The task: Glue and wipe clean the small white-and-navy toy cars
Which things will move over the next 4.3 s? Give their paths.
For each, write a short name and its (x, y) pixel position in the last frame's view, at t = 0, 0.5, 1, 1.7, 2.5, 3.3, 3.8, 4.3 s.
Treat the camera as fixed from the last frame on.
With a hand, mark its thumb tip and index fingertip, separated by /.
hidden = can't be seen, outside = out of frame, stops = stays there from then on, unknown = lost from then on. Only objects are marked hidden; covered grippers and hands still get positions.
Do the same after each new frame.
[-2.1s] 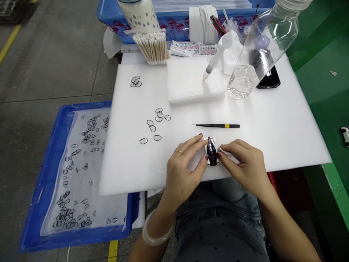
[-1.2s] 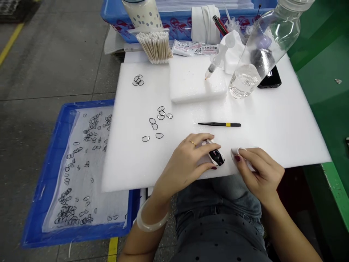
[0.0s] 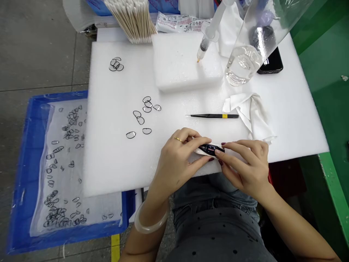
white-and-navy toy car: (210, 150) (214, 148) outside stops
white-and-navy toy car: outside outside (278, 140) (202, 154) (217, 139) (215, 139) (216, 140) (218, 143)
glue syringe: (209, 36) (209, 36) (209, 36) (209, 36) (288, 112) (273, 123) (276, 125) hidden
left hand: (209, 152)/(210, 140) (203, 148)/(200, 131) (205, 150)/(205, 138) (195, 163)/(200, 142) (217, 144)/(216, 134) (216, 143)/(215, 132) (216, 143)/(214, 131) (218, 147)/(215, 133)
right hand: (221, 159)/(214, 154) (211, 157)/(204, 138) outside (211, 120)/(202, 118) unknown

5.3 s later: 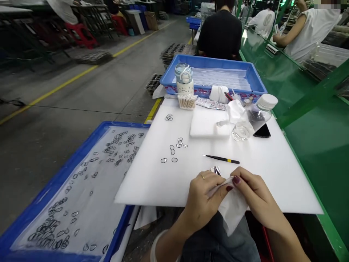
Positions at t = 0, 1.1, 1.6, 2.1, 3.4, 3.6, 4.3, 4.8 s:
white wiping cloth: (231, 204) (266, 104) (311, 95) hidden (216, 182) (209, 186) (217, 204) (242, 199)
clear plastic bottle with white cap: (254, 119) (255, 122) (274, 110) hidden (253, 117) stops
left hand: (231, 185)/(229, 189) (181, 146)/(181, 146) (177, 156)/(186, 156) (179, 157)/(184, 165) (206, 180)/(206, 177) (206, 178)/(206, 176) (210, 182)/(214, 178) (205, 183)/(208, 181)
right hand: (232, 182)/(233, 196) (262, 107)/(269, 92) (302, 96)/(306, 89) unknown

